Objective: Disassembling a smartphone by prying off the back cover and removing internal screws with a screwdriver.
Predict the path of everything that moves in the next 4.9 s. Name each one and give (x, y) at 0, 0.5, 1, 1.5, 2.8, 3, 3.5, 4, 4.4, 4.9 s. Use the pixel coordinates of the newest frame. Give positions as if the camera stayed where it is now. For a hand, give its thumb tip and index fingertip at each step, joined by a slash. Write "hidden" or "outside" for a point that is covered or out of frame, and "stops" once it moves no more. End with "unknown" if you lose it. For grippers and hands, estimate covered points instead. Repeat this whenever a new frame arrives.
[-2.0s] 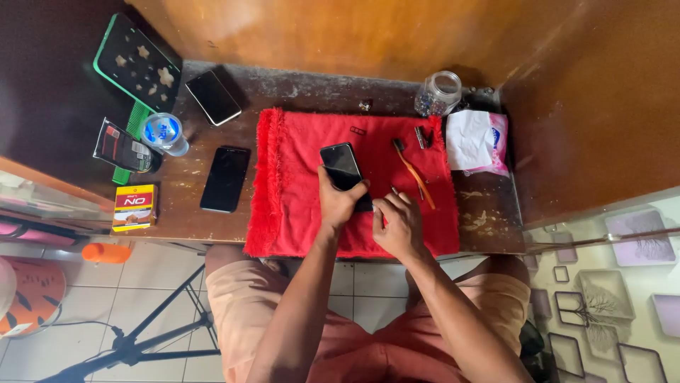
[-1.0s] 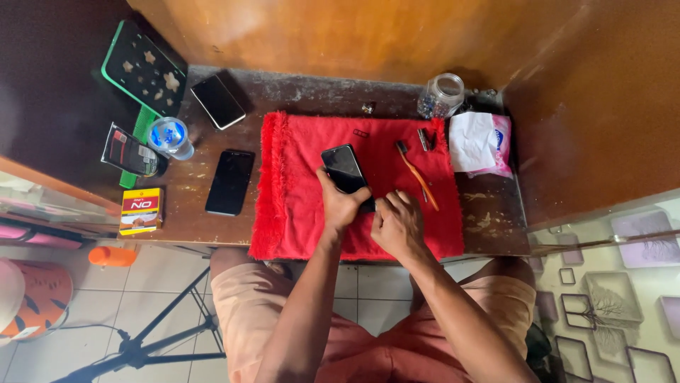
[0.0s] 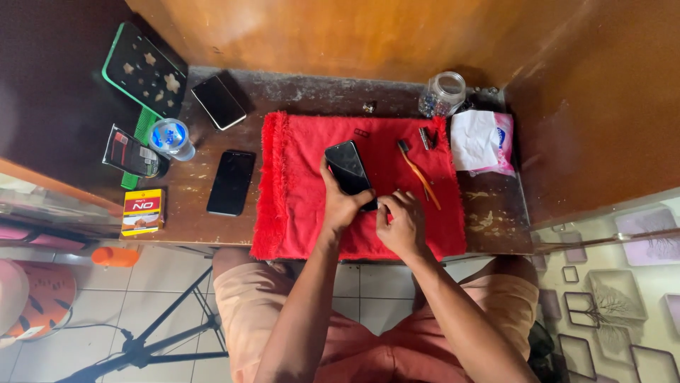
black smartphone: (351, 173) (350, 172) (344, 171) (340, 172) (368, 188) (371, 195) (379, 201) (392, 209) (372, 192) (347, 184)
small blue pry tool: hidden hidden hidden hidden (405, 200) (402, 204) (404, 206) (396, 216) (389, 225) (385, 213)
left hand: (371, 190)/(329, 151) (374, 197)/(328, 147) (368, 192)/(320, 148) (356, 187)/(316, 154) (377, 192)/(369, 180) (382, 203)/(378, 183) (392, 213)/(389, 177) (393, 202)/(353, 187) (368, 177)/(356, 180) (368, 175)/(334, 178)
right hand: (383, 204)/(378, 201) (379, 207)/(378, 207) (376, 204)/(374, 204) (371, 202)/(365, 196) (384, 205)/(387, 197) (382, 214)/(386, 195) (385, 225)/(389, 189) (392, 230)/(386, 183) (373, 238)/(371, 201) (383, 211)/(381, 211)

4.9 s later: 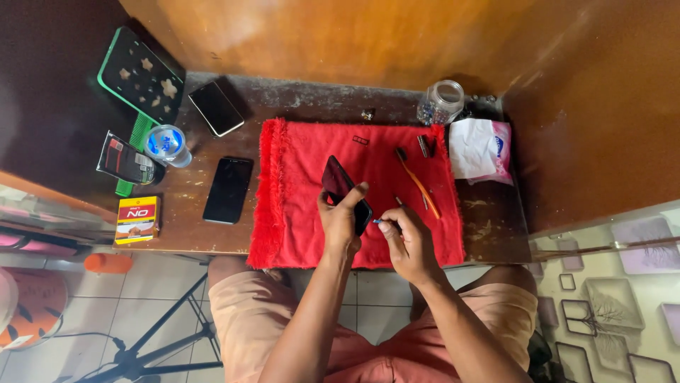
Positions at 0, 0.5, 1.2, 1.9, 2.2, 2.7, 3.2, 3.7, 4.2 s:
black smartphone: (345, 194) (344, 192) (342, 192) (332, 198) (335, 193) (339, 192) (341, 200) (346, 204) (350, 205)
small blue pry tool: (385, 223) hidden hidden hidden hidden (392, 229) (391, 236) (383, 248) (381, 249)
left hand: (367, 185)/(332, 187) (375, 184)/(327, 187) (382, 188)/(310, 182) (340, 190)/(297, 188) (344, 182)/(307, 175) (347, 179)/(323, 181) (345, 185)/(326, 190) (351, 189)/(338, 194) (360, 192)/(342, 190)
right hand: (382, 221)/(380, 221) (380, 219)/(375, 215) (390, 222)/(388, 209) (382, 228)/(379, 213) (380, 230)/(376, 216) (379, 226)/(373, 223) (377, 229)/(373, 221) (375, 237)/(366, 225) (376, 244)/(371, 228)

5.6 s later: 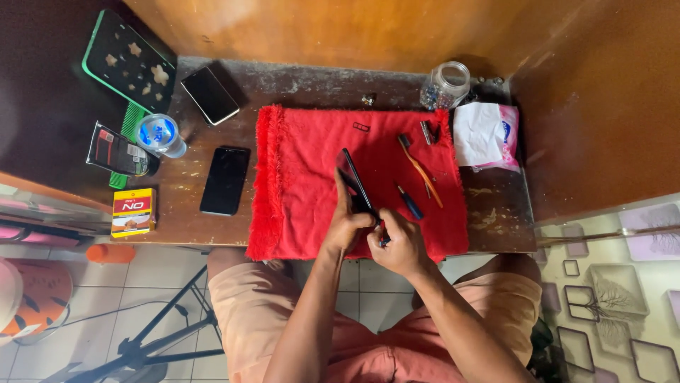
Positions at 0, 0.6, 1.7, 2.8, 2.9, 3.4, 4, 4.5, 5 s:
black smartphone: (357, 186) (357, 188) (358, 191) (369, 193) (370, 192) (377, 195) (362, 185) (337, 183) (324, 177)
small blue pry tool: (384, 238) (380, 238) hidden hidden hidden hidden hidden hidden (370, 208)
left hand: (374, 224)/(338, 176) (374, 226)/(339, 175) (381, 228)/(337, 166) (397, 225)/(342, 165) (401, 222)/(344, 165) (398, 228)/(350, 167) (388, 215)/(333, 157) (366, 209)/(309, 166) (348, 203)/(295, 164)
right hand: (382, 228)/(376, 218) (377, 229)/(372, 219) (385, 192)/(372, 185) (395, 214)/(388, 214) (397, 218)/(391, 220) (401, 226)/(395, 228) (402, 221)/(382, 208) (378, 217)/(364, 202) (370, 208)/(364, 201)

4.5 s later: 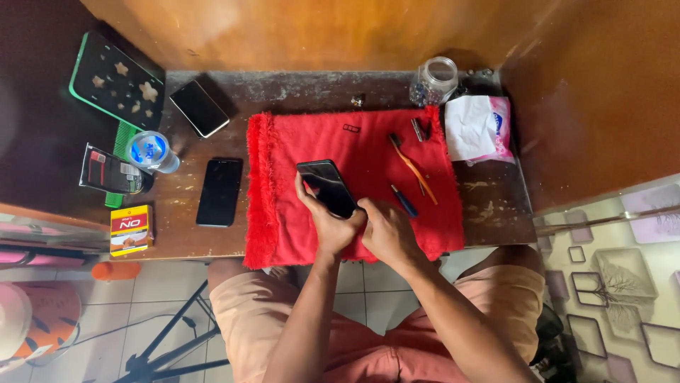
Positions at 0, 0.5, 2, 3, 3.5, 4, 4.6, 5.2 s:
black smartphone: (328, 188) (316, 183) (313, 182) (327, 189) (314, 187) (314, 191) (310, 191) (306, 196)
left hand: (359, 213)/(300, 174) (342, 208)/(286, 172) (343, 206)/(287, 175) (361, 208)/(297, 178) (349, 208)/(291, 183) (348, 210)/(286, 184) (345, 206)/(287, 184) (342, 202)/(290, 188)
right hand: (373, 219)/(357, 205) (363, 211)/(356, 205) (355, 211)/(347, 204) (368, 219)/(364, 210) (361, 214)/(358, 207) (363, 215)/(362, 212) (359, 211)/(362, 204) (355, 210)/(354, 204)

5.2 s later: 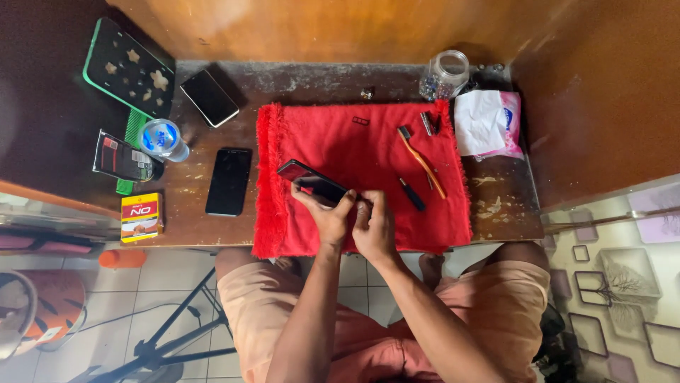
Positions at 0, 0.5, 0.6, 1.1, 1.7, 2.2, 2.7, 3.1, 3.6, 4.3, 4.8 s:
black smartphone: (314, 185) (320, 185) (317, 184) (317, 179) (315, 177) (315, 176) (316, 177) (317, 179) (329, 180) (362, 173) (360, 167)
small blue pry tool: (368, 206) (369, 207) (370, 208) (372, 209) (372, 201) (360, 203) hidden hidden hidden (395, 195) (386, 205)
left hand: (351, 193)/(298, 177) (357, 196)/(308, 177) (354, 194)/(308, 177) (352, 194)/(303, 172) (344, 190)/(298, 173) (342, 188)/(306, 171) (348, 190)/(308, 171) (351, 189)/(305, 171) (360, 192)/(314, 169) (364, 192)/(335, 138) (357, 150)/(345, 149)
right hand: (363, 201)/(363, 194) (367, 204)/(362, 195) (365, 203)/(362, 196) (365, 206)/(369, 202) (368, 204)/(368, 192) (359, 206)/(355, 195) (357, 203)/(351, 195) (361, 202)/(356, 195) (368, 210)/(365, 199) (375, 185)/(382, 191) (369, 189)/(376, 198)

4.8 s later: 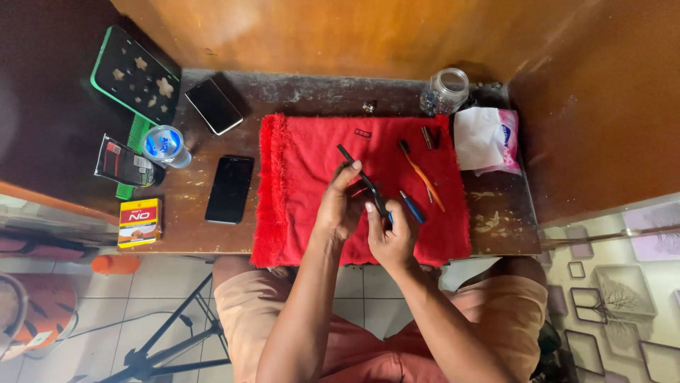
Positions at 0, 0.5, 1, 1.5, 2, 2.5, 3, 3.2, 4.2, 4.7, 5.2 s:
black smartphone: (362, 180) (352, 182) (348, 181) (347, 184) (356, 181) (353, 184) (351, 183) (351, 178) (358, 182) stops
left hand: (359, 163)/(347, 161) (357, 161)/(339, 170) (365, 166)/(338, 170) (367, 172)/(330, 174) (383, 185)/(332, 169) (383, 192)/(338, 171) (378, 189)/(326, 171) (384, 191)/(329, 157) (383, 220)/(336, 169) (376, 230)/(336, 174) (371, 223)/(339, 173)
right hand: (371, 202)/(377, 211) (376, 215)/(376, 212) (378, 215)/(380, 211) (379, 208)/(382, 201) (391, 210)/(390, 204) (389, 215)/(386, 200) (391, 213)/(385, 206) (390, 217)/(385, 210) (385, 226)/(385, 208) (379, 230)/(378, 212) (375, 231)/(374, 217)

